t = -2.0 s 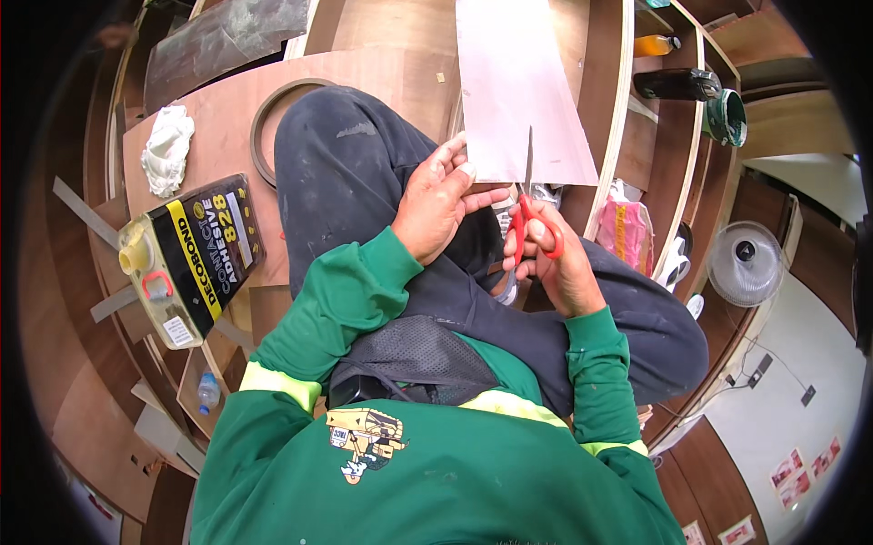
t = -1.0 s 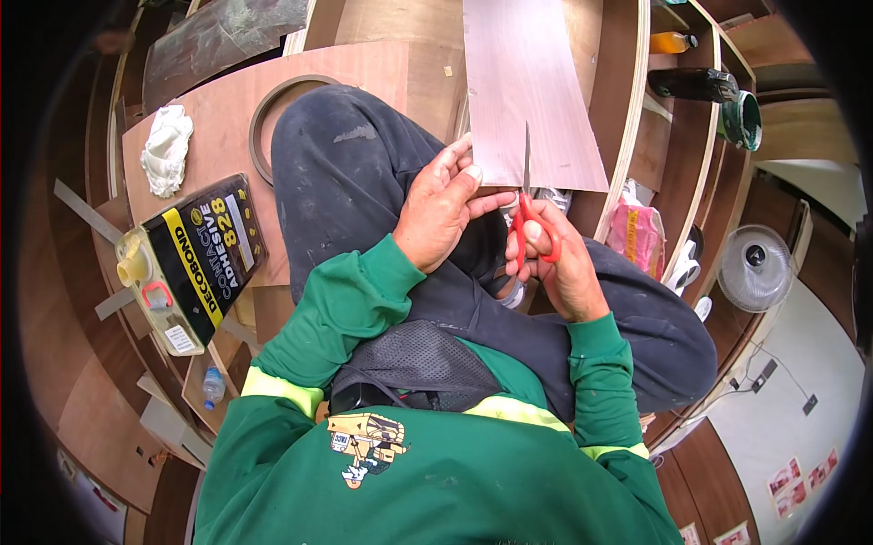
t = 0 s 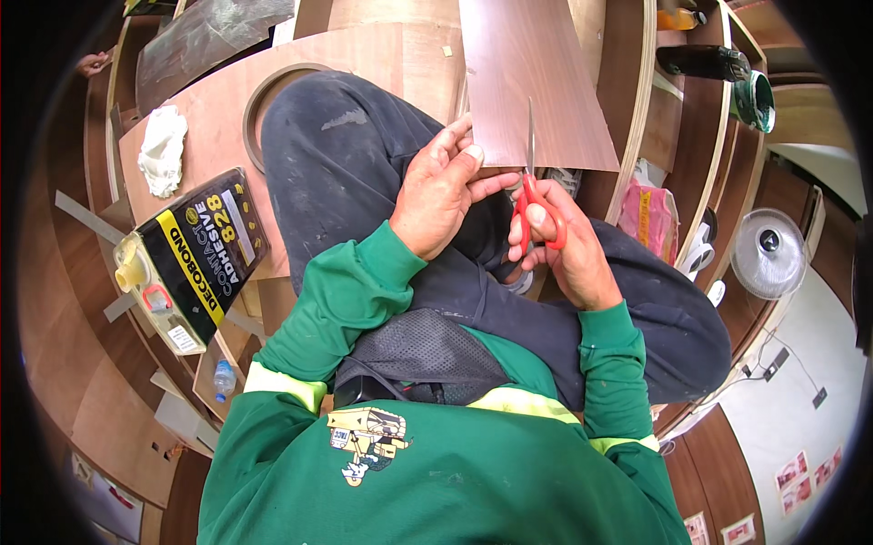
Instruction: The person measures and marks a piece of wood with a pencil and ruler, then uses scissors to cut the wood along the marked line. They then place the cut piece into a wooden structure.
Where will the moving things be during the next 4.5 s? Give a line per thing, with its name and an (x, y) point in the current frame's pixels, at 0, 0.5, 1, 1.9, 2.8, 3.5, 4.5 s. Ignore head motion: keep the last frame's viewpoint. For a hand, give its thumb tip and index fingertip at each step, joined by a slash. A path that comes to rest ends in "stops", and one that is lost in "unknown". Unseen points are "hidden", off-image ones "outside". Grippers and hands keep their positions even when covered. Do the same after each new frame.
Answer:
red-handled scissors: (528, 183) (527, 181) (527, 180) (527, 182) (527, 179) (603, 230) hidden
brown wood-grain laminate sheet: (529, 68) (529, 69) (527, 75) (530, 80) (528, 86) (535, 48) (671, 463)
left hand: (479, 149)/(483, 117) (476, 151)/(483, 117) (478, 148)/(486, 118) (479, 145)/(489, 119) (477, 145)/(481, 120) (506, 111)/(518, 122) unknown
right hand: (532, 203)/(517, 199) (532, 203)/(517, 200) (526, 207)/(517, 203) (523, 211)/(514, 205) (521, 205)/(514, 201) (608, 229)/(592, 217) unknown

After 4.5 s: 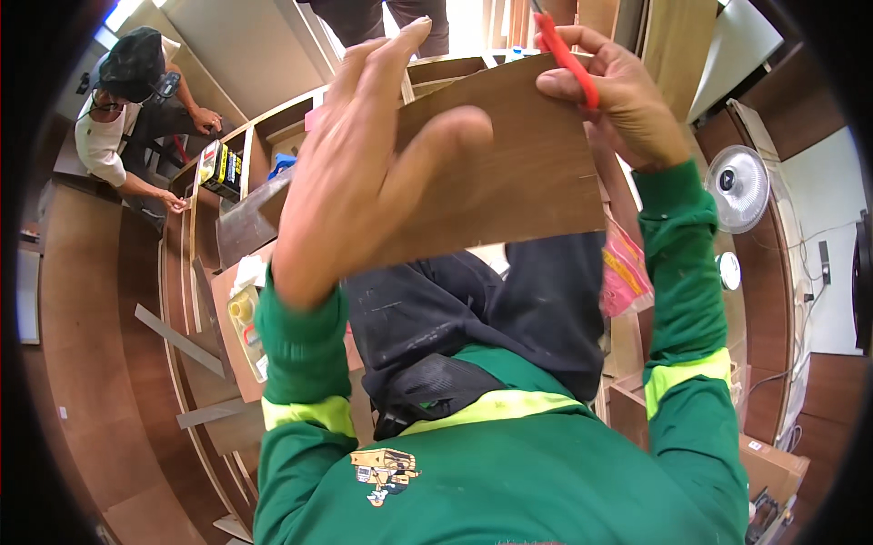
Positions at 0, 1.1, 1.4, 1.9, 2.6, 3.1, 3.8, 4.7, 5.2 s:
red-handled scissors: (548, 27) (568, 278) (563, 270) stops
brown wood-grain laminate sheet: (457, 177) (452, 249) (448, 249) (445, 250) (442, 252) (442, 251) (442, 251) (444, 247) (445, 245)
left hand: (484, 128)/(432, 40) (510, 159)/(492, 164) (508, 160)/(489, 165) (508, 160)/(486, 164) (506, 158)/(484, 165) (508, 160)/(489, 164) (509, 160)/(491, 165) (511, 162)/(488, 167) (510, 162)/(487, 171)
right hand: (546, 76)/(539, 42) (573, 311)/(558, 294) (565, 302)/(552, 286) (566, 301)/(550, 287) (564, 302)/(552, 288) (564, 302)/(551, 288) (565, 303)/(552, 289) stops

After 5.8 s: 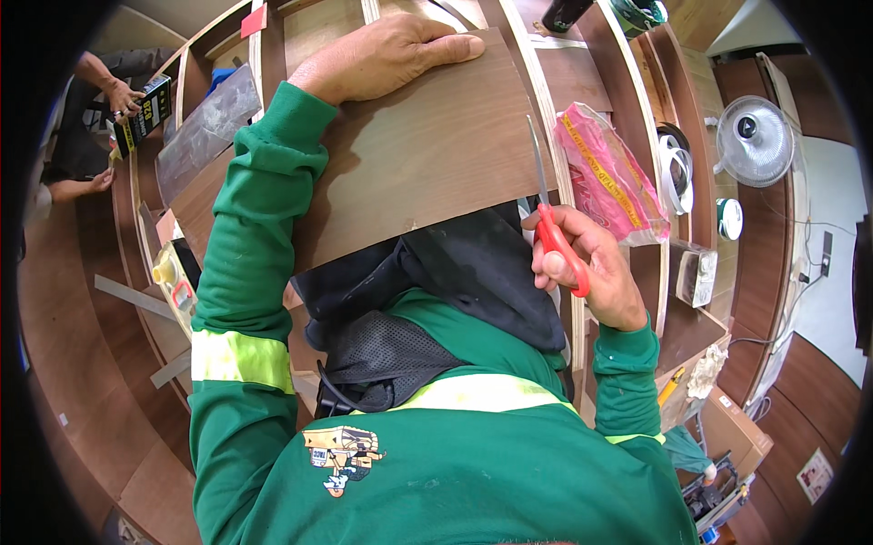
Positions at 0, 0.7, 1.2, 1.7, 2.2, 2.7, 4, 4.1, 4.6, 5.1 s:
red-handled scissors: (544, 207) (546, 207) (545, 206) (547, 206) (550, 193) (555, 189) stops
left hand: (486, 45)/(457, 64) (483, 46)/(452, 63) (485, 47)/(456, 56) (484, 38)/(460, 50) (485, 45)/(469, 46) (482, 40)/(463, 44) (475, 47)/(468, 46) (465, 54)/(468, 48) (482, 38)/(469, 44) (478, 44)/(474, 47)
right hand: (542, 259)/(531, 225) (538, 259)/(531, 230) (538, 259)/(532, 226) (539, 262)/(534, 223) (541, 242)/(531, 214) (547, 241)/(537, 212) (546, 243)/(538, 210) stops

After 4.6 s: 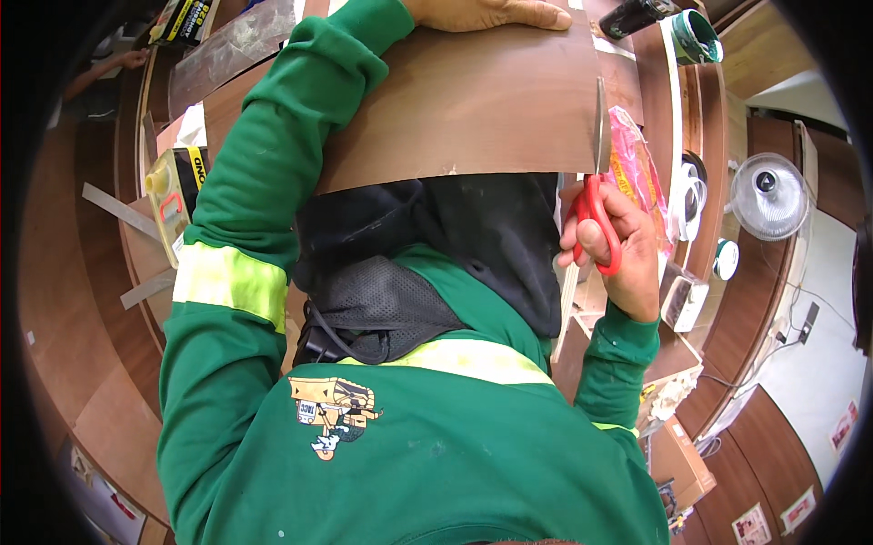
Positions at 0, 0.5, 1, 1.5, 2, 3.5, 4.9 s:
red-handled scissors: (595, 177) (596, 176) (590, 178) (594, 157) stops
right hand: (574, 223)/(567, 192) (571, 223)/(572, 191) (567, 225)/(565, 193) (574, 198)/(565, 181) (568, 198)/(567, 187) (561, 192)/(562, 185) (562, 193)/(562, 177)

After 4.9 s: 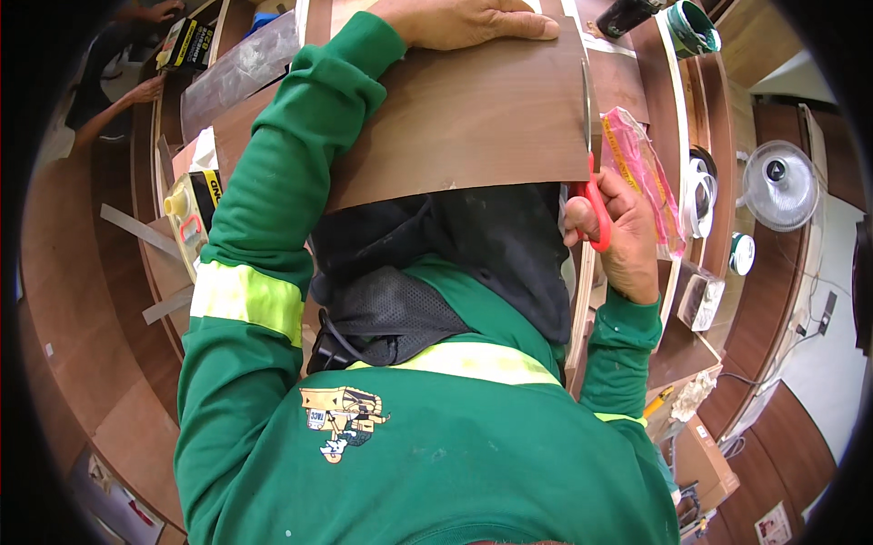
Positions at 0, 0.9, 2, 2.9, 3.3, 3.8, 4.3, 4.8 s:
right hand: (563, 200)/(564, 183) (579, 219)/(565, 190) (584, 225)/(565, 195) (567, 222)/(560, 198) (565, 221)/(560, 200) (575, 219)/(562, 197) (563, 219)/(558, 196) (571, 209)/(563, 177)

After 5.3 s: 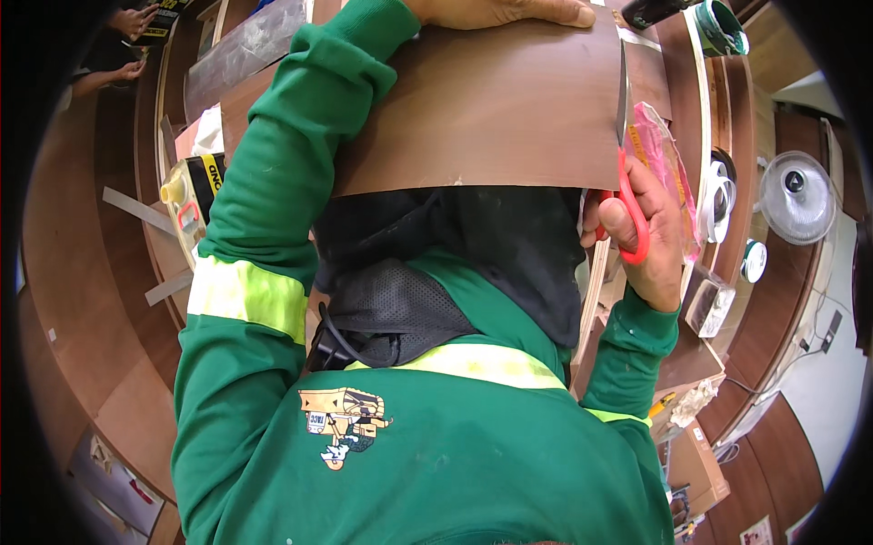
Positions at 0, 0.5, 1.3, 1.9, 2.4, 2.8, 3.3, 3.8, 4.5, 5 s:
red-handled scissors: (622, 155) (626, 220) (587, 203) (653, 203) hidden hidden hidden hidden hidden hidden
brown wood-grain laminate sheet: (430, 106) (426, 104) (421, 98) outside (223, 18) (195, 35) outside outside outside outside
thin curved laminate strip: hidden hidden hidden outside outside outside outside outside outside (509, 22)
left hand: (589, 17)/(556, 16) (602, 35)/(565, 25) (621, 77)/(581, 55) unknown
right hand: (596, 204)/(589, 170) (620, 280)/(606, 226) (591, 271)/(582, 224) (631, 239)/(643, 219) (565, 224)/(569, 228) (562, 219)/(567, 223) (747, 152)/(755, 135) outside (500, 17)/(526, 17) (475, 8)/(464, 13)

